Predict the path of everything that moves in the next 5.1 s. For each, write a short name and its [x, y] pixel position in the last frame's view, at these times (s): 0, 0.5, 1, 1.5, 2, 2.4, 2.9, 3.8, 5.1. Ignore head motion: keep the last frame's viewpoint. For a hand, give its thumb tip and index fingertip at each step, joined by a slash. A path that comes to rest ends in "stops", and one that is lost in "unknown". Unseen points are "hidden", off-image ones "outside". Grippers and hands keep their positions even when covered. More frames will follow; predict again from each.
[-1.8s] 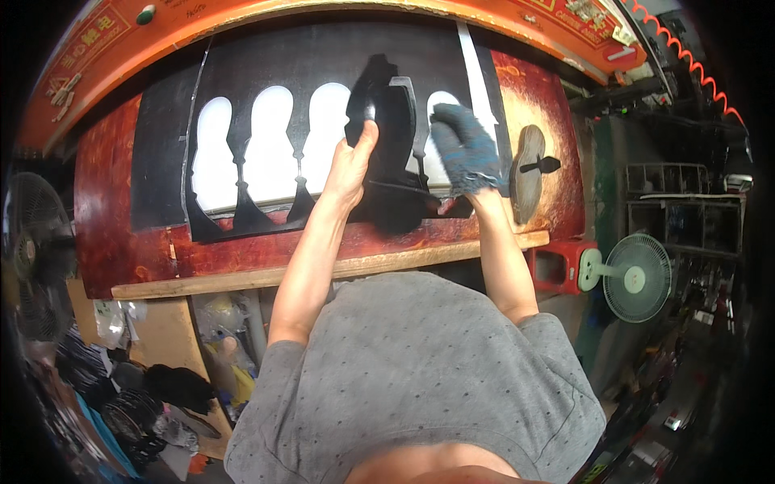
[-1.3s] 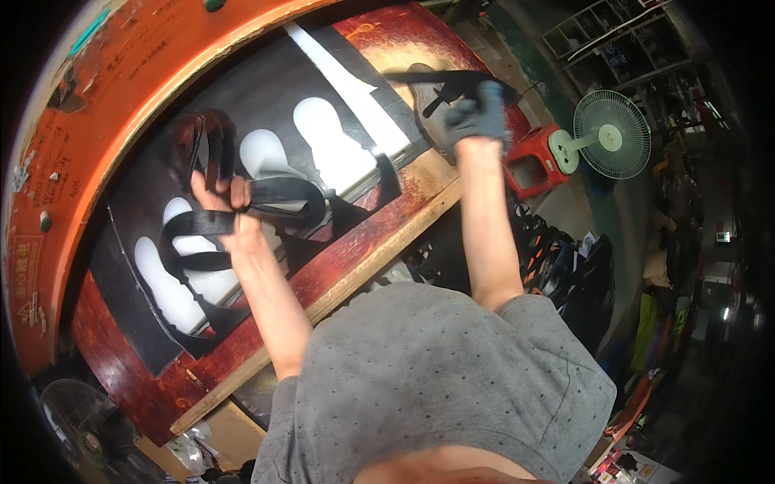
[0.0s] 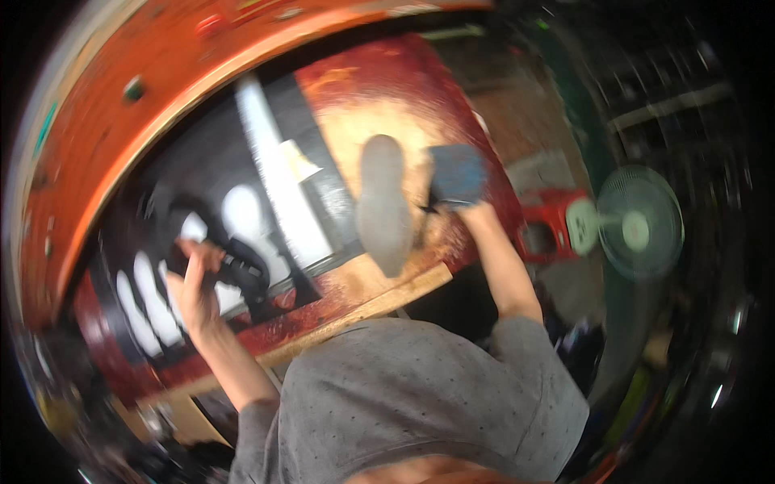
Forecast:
bunch of black cut rubber straps: [212, 248] [142, 364] outside [160, 458] [181, 426] [182, 425] stops
sole-shaped wooden cutting die: [384, 203] [384, 203] [384, 203] [384, 203] [384, 203] [384, 203] [384, 203] [384, 203] [167, 270]
black rubber sheet with cutouts: [200, 230] [200, 230] [200, 230] [200, 230] [200, 230] [200, 230] [206, 249] [212, 233] [181, 285]
small black rubber offcut: [427, 206] [444, 198] [444, 198] [444, 198] [444, 198] [444, 198] [444, 198] hidden hidden
left hand: [197, 252]/[194, 244] [173, 333]/[157, 321] [168, 468]/[170, 463] [154, 441]/[157, 437] [197, 412]/[189, 408] [201, 415]/[192, 411] [167, 349]/[158, 342] [179, 366]/[177, 365] [199, 375]/[198, 379]
right hand: [434, 166]/[437, 162] [347, 228]/[333, 210] [186, 424]/[158, 392] [210, 391]/[201, 379] [248, 369]/[246, 358] [258, 384]/[257, 371] [332, 276]/[341, 262] [466, 161]/[483, 152] [142, 300]/[142, 263]

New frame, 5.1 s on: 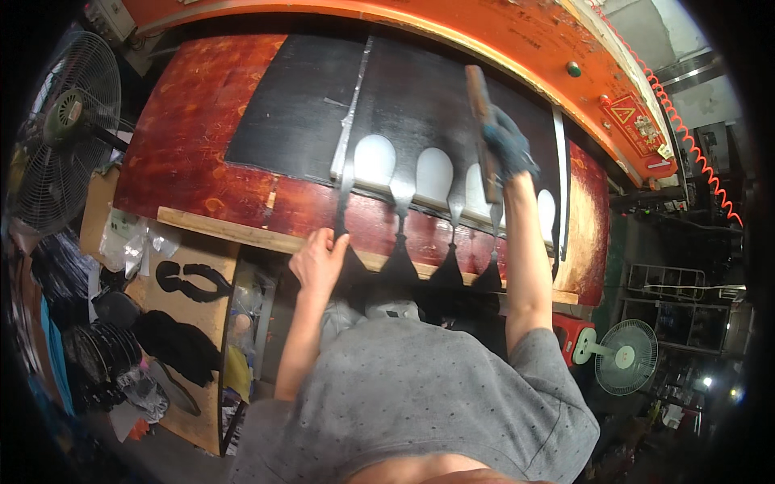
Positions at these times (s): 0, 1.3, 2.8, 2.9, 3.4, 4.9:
sole-shaped wooden cutting die: [483, 133] [406, 93] [406, 93] [406, 93] hidden [401, 116]
black rubber sheet with cutouts: [451, 151] [449, 172] [466, 123] [469, 123] [455, 142] [445, 151]
red wooden sliding press board: [375, 224] [375, 224] [397, 193] [398, 193] [414, 184] [387, 234]
left hand: [345, 237]/[331, 241] [327, 235]/[325, 232] [365, 174]/[356, 176] [368, 169]/[360, 171] [366, 143]/[350, 136] [366, 219]/[350, 220]
right hand: [485, 124]/[486, 106] [550, 302]/[560, 300] [530, 140]/[522, 140] [545, 139]/[537, 137] [481, 184]/[486, 181] [379, 136]/[413, 110]

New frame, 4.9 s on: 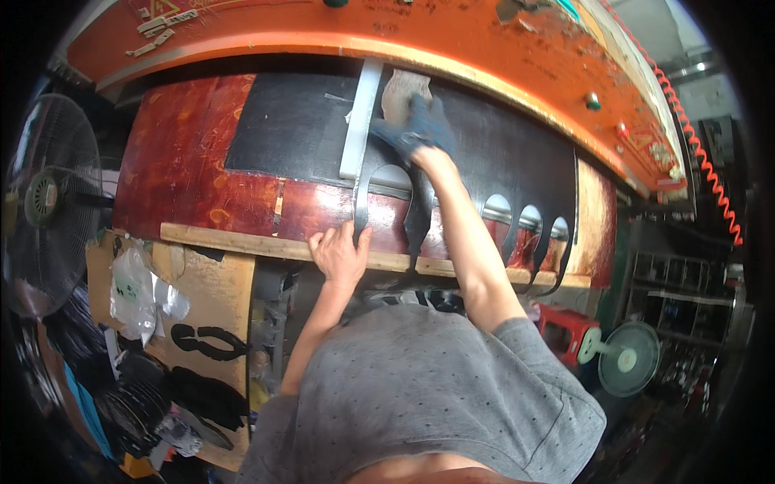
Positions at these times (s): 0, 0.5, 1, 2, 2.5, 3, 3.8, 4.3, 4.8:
sole-shaped wooden cutting die: [404, 102] [464, 140] [449, 125] hidden hidden [425, 100] [465, 147] [461, 118] hidden
black rubber sheet with cutouts: [472, 157] [449, 190] [441, 180] [442, 132] [437, 130] [440, 134] [420, 178] [428, 135] [433, 116]
red wooden sliding press board: [381, 224] [376, 260] [367, 245] [418, 138] [408, 140] [394, 182] [356, 255] [385, 191] [423, 129]
left hand: [372, 228]/[352, 228] [371, 271]/[356, 270] [368, 257]/[349, 247] [398, 138]/[386, 122] [390, 141]/[371, 127] [385, 192]/[369, 188] [374, 277]/[355, 269] [372, 199]/[358, 190] [415, 138]/[407, 122]
right hand: [382, 129]/[420, 95] [446, 154]/[468, 127] [432, 151]/[453, 125] [462, 169]/[469, 159] [448, 161]/[459, 165] [444, 141]/[457, 139] [441, 175]/[465, 151] [481, 121]/[496, 120] [468, 151]/[472, 153]

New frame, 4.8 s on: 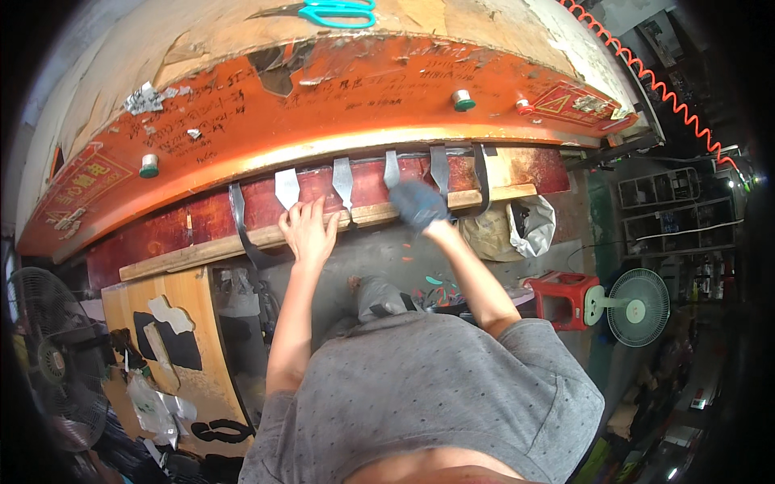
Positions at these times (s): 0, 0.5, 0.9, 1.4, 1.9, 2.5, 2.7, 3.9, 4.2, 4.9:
sole-shaped wooden cutting die: hidden hidden hidden [371, 183] [434, 214] [419, 164] [419, 164] [419, 164] [428, 179] [481, 221]
black rubber sheet with cutouts: [344, 179] [339, 178] [346, 181] [350, 229] [362, 257] [350, 201] [346, 183] [341, 181] [352, 209] [369, 267]
red wooden sliding press board: [339, 196] [324, 194] [323, 219] [339, 305] [343, 342] [328, 274] [321, 233] [323, 230] [332, 278] [351, 356]
left hand: [334, 213]/[320, 198] [341, 216]/[332, 208] [357, 246]/[340, 232] [380, 329]/[371, 326] [387, 366]/[381, 363] [366, 295]/[358, 294] [348, 256]/[342, 251] [346, 244]/[334, 249] [370, 294]/[357, 299] [387, 371]/[378, 377]
right hand: [394, 202]/[399, 199] [368, 218]/[374, 201] [381, 238]/[387, 226] [356, 207]/[386, 167] [420, 227]/[443, 195] [454, 141]/[458, 142] [463, 90]/[455, 106] [386, 234]/[391, 230] [430, 203]/[455, 179] [466, 222]/[485, 193]

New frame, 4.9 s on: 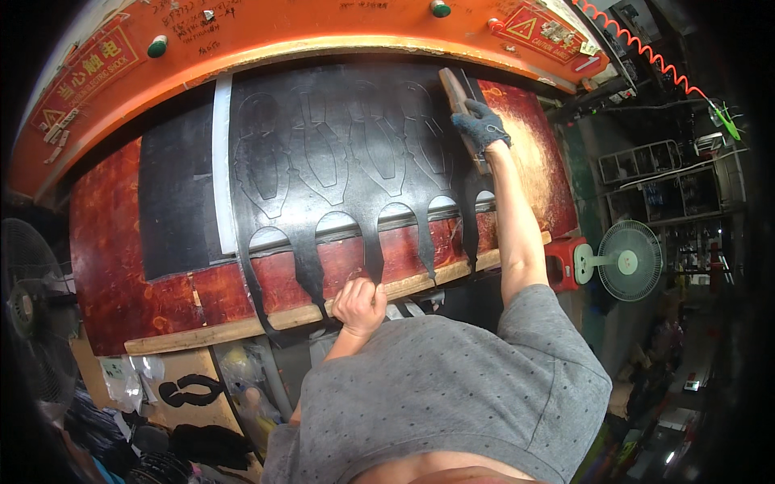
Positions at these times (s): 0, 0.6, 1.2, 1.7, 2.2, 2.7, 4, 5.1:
sole-shaped wooden cutting die: [464, 119] [457, 121] hidden hidden hidden [478, 206] [505, 286] [348, 300]
black rubber sheet with cutouts: [357, 157] [352, 162] [338, 205] [362, 209] [354, 188] [367, 230] [378, 294] [389, 310]
red wooden sliding press board: [339, 266] [336, 265] [351, 220] [365, 225] [350, 244] [359, 347] [305, 438] [305, 438]
left hand: [382, 285]/[371, 294] [380, 278]/[369, 286] [356, 244]/[340, 239] [355, 245]/[334, 236] [358, 257]/[342, 247] [343, 348]/[336, 346] [369, 407]/[367, 408] [357, 391]/[347, 388]
right hand: [450, 118]/[465, 102] [448, 128]/[465, 111] [420, 198]/[423, 191] [397, 254]/[405, 230] [398, 252]/[404, 237] [461, 268]/[467, 254] [524, 268]/[508, 244] [324, 291]/[318, 250]

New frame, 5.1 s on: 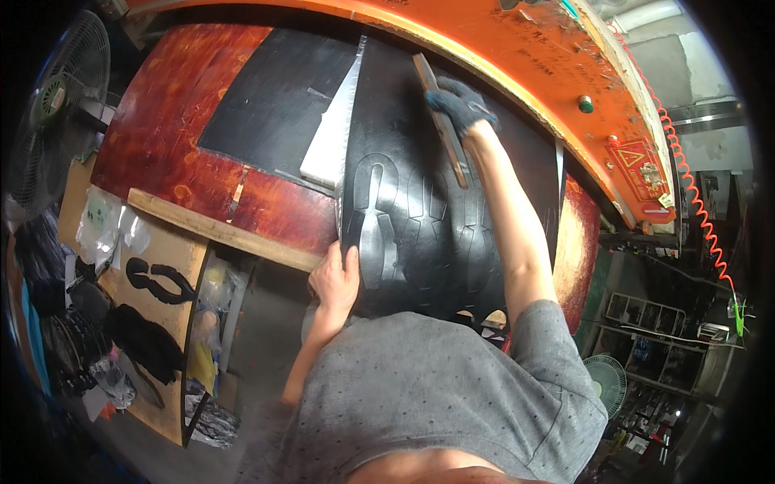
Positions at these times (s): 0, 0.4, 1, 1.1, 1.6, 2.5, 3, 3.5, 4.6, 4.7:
sole-shaped wooden cutting die: [441, 119] [386, 106] stops
black rubber sheet with cutouts: [442, 194] [432, 203] [425, 208] [415, 208] [418, 212] [408, 210] [417, 225] stops
black V-shaped rubber strap: hidden hidden hidden hidden [335, 204] [429, 158] [389, 176] [403, 160] [234, 131] [239, 152]
narrow black rubber offcut: hidden hidden hidden hidden hidden hidden [459, 204] [476, 183] [520, 295] [520, 295]
left hand: [354, 249]/[343, 243] [349, 239]/[334, 233] [299, 200]/[306, 203] [293, 193]/[304, 191] [316, 192]/[322, 190] [323, 188]/[317, 178] [349, 190]/[325, 158] [388, 168]/[374, 165] [266, 153]/[257, 136] [339, 219]/[330, 205]
right hand: [429, 97]/[437, 83] [421, 74]/[437, 66] [523, 265]/[530, 277] [506, 267]/[523, 279] [326, 266]/[322, 214] [492, 175]/[481, 169] [490, 185]/[483, 177] [553, 186]/[550, 187] [488, 261]/[495, 249] [402, 278]/[412, 242]

